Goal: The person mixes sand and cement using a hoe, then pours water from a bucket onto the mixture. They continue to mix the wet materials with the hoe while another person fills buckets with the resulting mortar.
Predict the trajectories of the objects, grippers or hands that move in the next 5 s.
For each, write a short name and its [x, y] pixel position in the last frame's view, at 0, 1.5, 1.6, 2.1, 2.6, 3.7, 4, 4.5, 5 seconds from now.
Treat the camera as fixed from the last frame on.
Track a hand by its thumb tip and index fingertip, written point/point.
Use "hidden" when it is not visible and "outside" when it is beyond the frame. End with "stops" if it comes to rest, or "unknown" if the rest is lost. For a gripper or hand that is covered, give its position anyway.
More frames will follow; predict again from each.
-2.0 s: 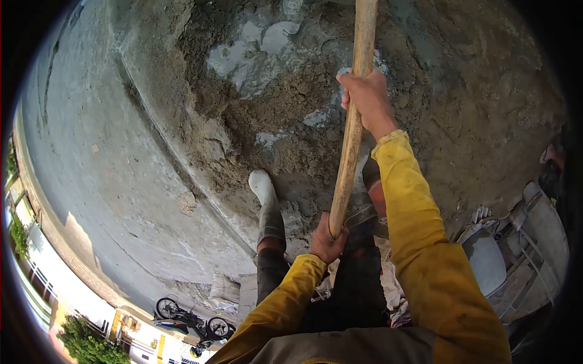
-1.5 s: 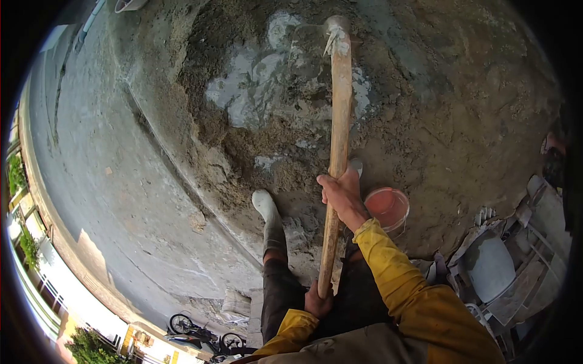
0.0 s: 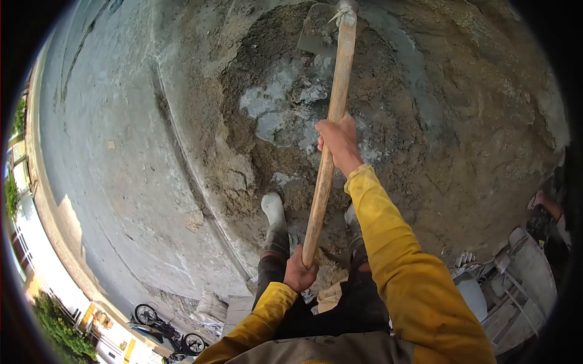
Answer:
hoe with long wooden handle: [336, 114] [367, 129] [375, 97] [350, 155] [363, 148] [330, 93] [333, 136] [349, 89] [351, 188]
left hand: [316, 262]/[310, 252] [395, 280]/[390, 269] [380, 240]/[374, 227] [353, 301]/[345, 294] [294, 244]/[290, 229] [301, 205]/[294, 194] [320, 258]/[312, 248] [312, 206]/[307, 199] [338, 310]/[328, 305]
right hand: [318, 125]/[326, 123] [363, 151]/[368, 145] [363, 107]/[369, 103] [342, 175]/[347, 172] [355, 139]/[356, 142] [319, 80]/[323, 82] [321, 141]/[324, 146] [337, 93]/[340, 97] [340, 202]/[346, 195]

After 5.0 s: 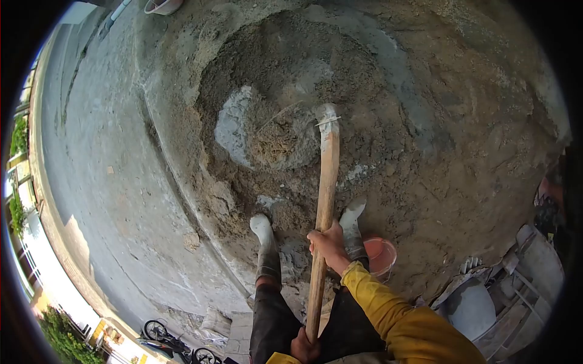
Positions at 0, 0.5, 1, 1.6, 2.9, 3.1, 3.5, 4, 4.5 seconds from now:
hoe with long wooden handle: [325, 211] [300, 205] [292, 228] [289, 150] [249, 156] [228, 156] [304, 169] [305, 165] [351, 156]
left hand: [319, 333]/[308, 328] [248, 297]/[244, 287] [237, 360]/[234, 352] [293, 287]/[290, 276] [344, 292]/[338, 285] [347, 252]/[343, 249] [394, 320]/[387, 316] [341, 309]/[336, 302] [282, 265]/[281, 252]
right hand: [311, 228]/[319, 220] [301, 186]/[305, 190] [267, 237]/[276, 239] [283, 147]/[287, 150] [239, 169]/[247, 157] [235, 162]/[240, 155] [303, 189]/[312, 178] [300, 174]/[305, 172] [350, 138]/[353, 142]

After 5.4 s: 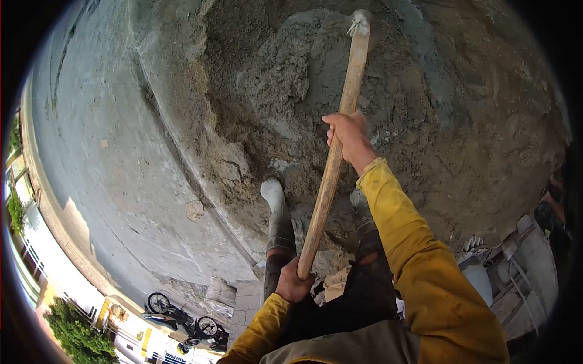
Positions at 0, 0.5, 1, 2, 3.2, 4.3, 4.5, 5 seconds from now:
hoe with long wooden handle: [347, 109] [329, 158] [395, 151] [370, 103] [367, 148] [342, 160] [344, 90] [401, 172]
left hand: [312, 272]/[308, 260] [295, 296]/[281, 290] [307, 243]/[304, 230] [312, 250]/[305, 243] [273, 255]/[272, 249] [267, 281]/[264, 275] [300, 218]/[294, 211] [296, 297]/[289, 286]
right hand: [325, 115]/[336, 117] [314, 161]/[318, 166] [390, 131]/[391, 134] [351, 100]/[357, 103] [350, 144]/[351, 148] [327, 159]/[331, 162] [332, 90]/[333, 93] [390, 158]/[392, 164]

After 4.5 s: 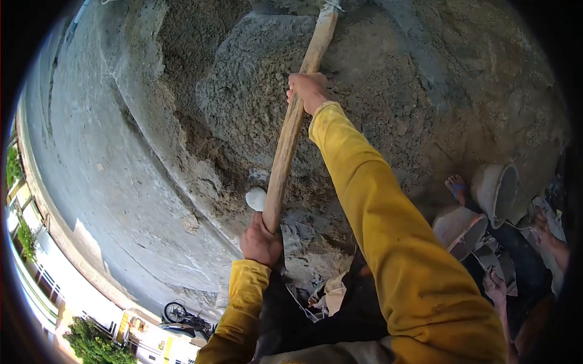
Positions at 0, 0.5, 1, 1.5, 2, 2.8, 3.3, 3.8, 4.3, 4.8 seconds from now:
hoe with long wooden handle: [302, 86] [379, 179] [286, 206] [286, 126] [291, 172] [313, 235] [296, 65] [320, 159] [291, 145] [334, 123]
left hand: [271, 237]/[263, 230] [272, 319]/[265, 308] [193, 304]/[190, 300] [268, 298]/[263, 294] [303, 355]/[297, 347] [233, 345]/[229, 339] [280, 240]/[272, 232] [316, 330]/[309, 324] [313, 317]/[302, 312] [297, 277]/[287, 268]
right hand: [291, 89]/[293, 92] [362, 164]/[365, 171] [256, 211]/[265, 212] [268, 124]/[278, 126] [277, 182]/[282, 186] [265, 244]/[274, 247] [281, 48]/[289, 52] [296, 171]/[306, 170] [277, 150]/[281, 154] [322, 109]/[325, 113]

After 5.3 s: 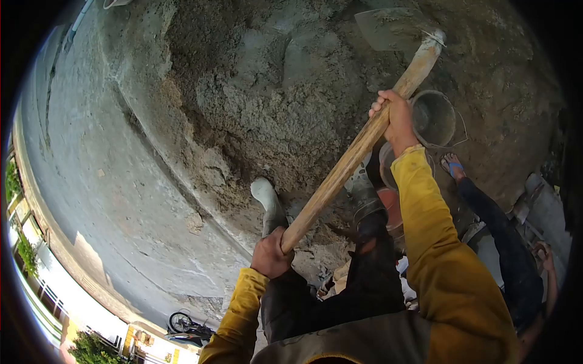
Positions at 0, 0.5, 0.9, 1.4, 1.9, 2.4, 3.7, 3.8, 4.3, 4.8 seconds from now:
hoe with long wooden handle: [383, 116] [304, 205] [295, 101] [287, 131] [360, 94] [320, 221] [498, 162] [521, 166] [469, 170] [426, 140]
left hand: [289, 258]/[284, 247] [220, 310]/[217, 305] [284, 288]/[282, 282] [305, 320]/[298, 312] [289, 246]/[285, 237] [237, 346]/[234, 339] unknown
right hand: [377, 97]/[380, 102] [271, 212]/[278, 213] [282, 111]/[290, 112] [275, 139]/[278, 140] [356, 78]/[357, 83] [281, 224]/[292, 223] [416, 103]/[420, 109] [451, 113]/[454, 118] [457, 149]/[458, 152] [415, 128]/[422, 124]

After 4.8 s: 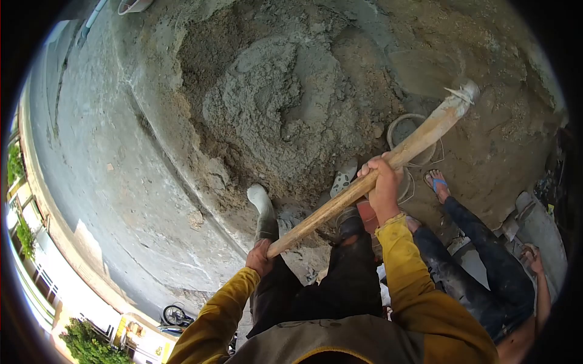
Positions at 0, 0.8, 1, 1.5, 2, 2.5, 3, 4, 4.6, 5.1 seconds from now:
hoe with long wooden handle: [387, 166] [386, 176] [453, 204] [406, 190] [328, 144] [261, 99] [317, 150] [410, 236] [360, 221] [329, 141]
left hand: [274, 252]/[272, 245] outside/[456, 313] outside/[470, 354] [287, 244]/[289, 234] [278, 273]/[273, 261] [246, 234]/[238, 228] [254, 273]/[250, 266] outside/[442, 361] [239, 247]/[242, 241] [257, 258]/[252, 248]
right hand: [372, 158]/[381, 153] [369, 125]/[372, 129] [428, 150]/[431, 157] [411, 175]/[412, 177] [325, 128]/[326, 132] [254, 94]/[258, 96] [304, 143]/[306, 147] [387, 180]/[392, 187] [359, 213]/[363, 215] [320, 130]/[325, 133]

